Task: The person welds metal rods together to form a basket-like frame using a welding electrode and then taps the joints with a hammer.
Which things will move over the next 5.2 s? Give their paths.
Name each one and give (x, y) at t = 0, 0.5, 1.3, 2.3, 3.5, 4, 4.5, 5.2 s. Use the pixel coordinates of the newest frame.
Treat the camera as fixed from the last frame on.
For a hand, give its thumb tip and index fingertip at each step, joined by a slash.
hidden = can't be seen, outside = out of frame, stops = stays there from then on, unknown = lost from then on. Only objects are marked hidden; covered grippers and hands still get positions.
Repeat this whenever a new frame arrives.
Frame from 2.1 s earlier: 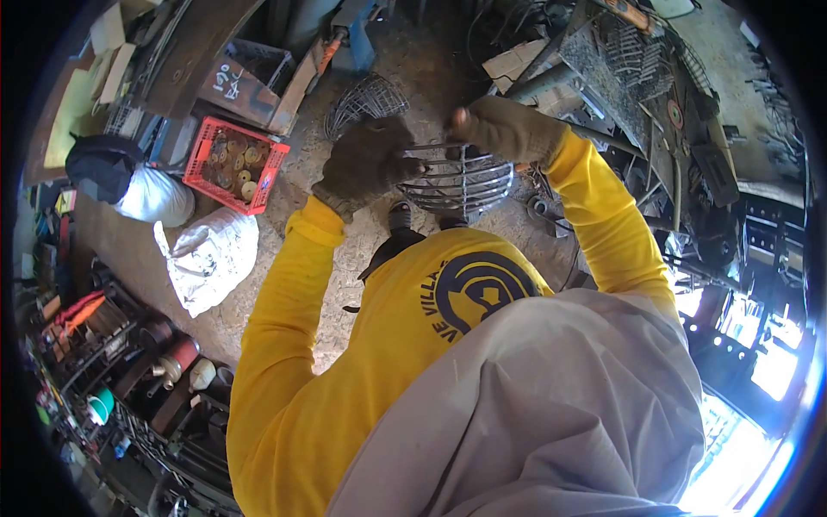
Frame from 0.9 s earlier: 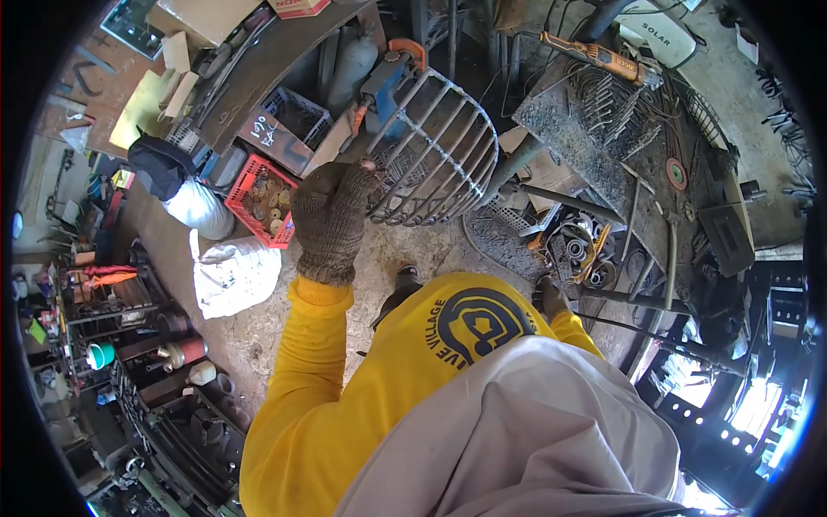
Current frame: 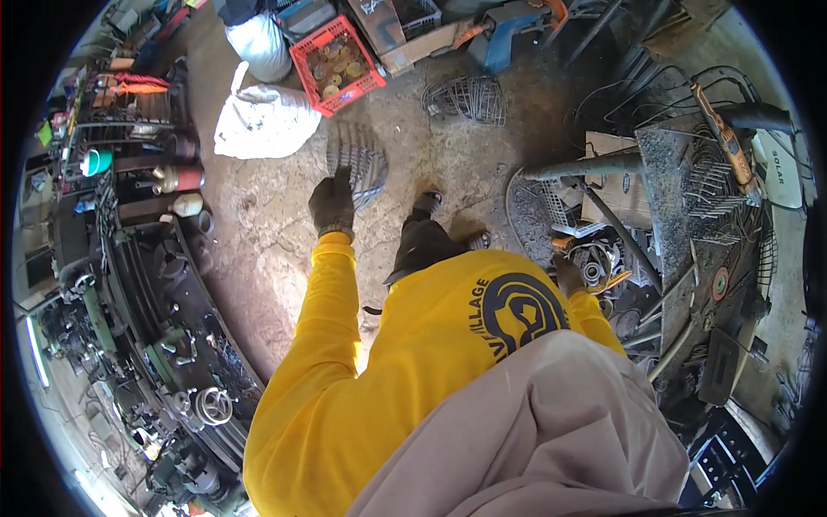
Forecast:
welded wire basket with dense grid: (355, 165) (335, 264) (340, 202) (345, 150) (345, 150) (345, 150) hidden hidden
left hand: (342, 171)/(344, 191) (328, 254)/(327, 271) (339, 194)/(339, 196) (328, 279)/(326, 280) (318, 174)/(316, 178) (370, 161)/(369, 160) (444, 98)/(433, 97) (417, 110)/(420, 108)
right hand: (555, 255)/(549, 263) (611, 155)/(618, 141) (700, 171)/(712, 171) (659, 139)/(675, 145) (658, 150)/(683, 154) (650, 144)/(674, 150) (662, 183)/(677, 182) (660, 194)/(674, 188)

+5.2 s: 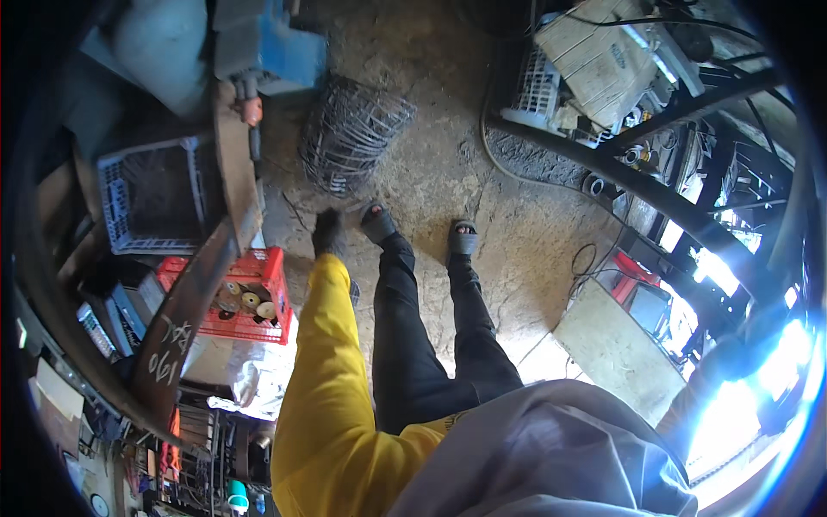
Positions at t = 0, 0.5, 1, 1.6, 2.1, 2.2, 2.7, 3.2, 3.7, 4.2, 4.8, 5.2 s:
open curved metal rod frame: (323, 215) (499, 307) (748, 474) hidden hidden hidden (802, 286) (796, 252) (800, 241) (801, 247) (800, 264) (803, 298)
left hand: (335, 217)/(333, 207) (449, 291)/(451, 292) unknown
right hand: (753, 324)/(769, 304) (754, 364)/(779, 323) (673, 420)/(698, 364) (739, 305)/(736, 302) (769, 282)/(771, 277) (775, 307)/(780, 299) (759, 305)/(777, 284) (751, 298)/(763, 278) (764, 298)/(771, 281) (766, 298)/(772, 285) (766, 320)/(769, 309) (770, 359)/(771, 333)

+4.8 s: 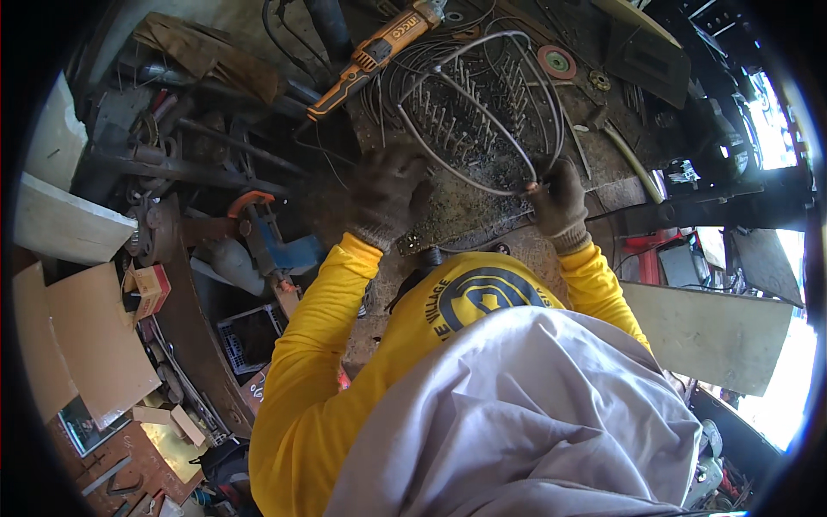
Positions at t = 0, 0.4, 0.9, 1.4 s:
open curved metal rod frame: (481, 114) (509, 115) (530, 112) (552, 118)
left hand: (429, 183)/(426, 160) (425, 159)/(430, 145) (422, 149)/(424, 134) (422, 133)/(423, 113)
right hand: (522, 183)/(537, 167) (554, 196)/(556, 177) (568, 194)/(566, 172) (582, 202)/(575, 169)

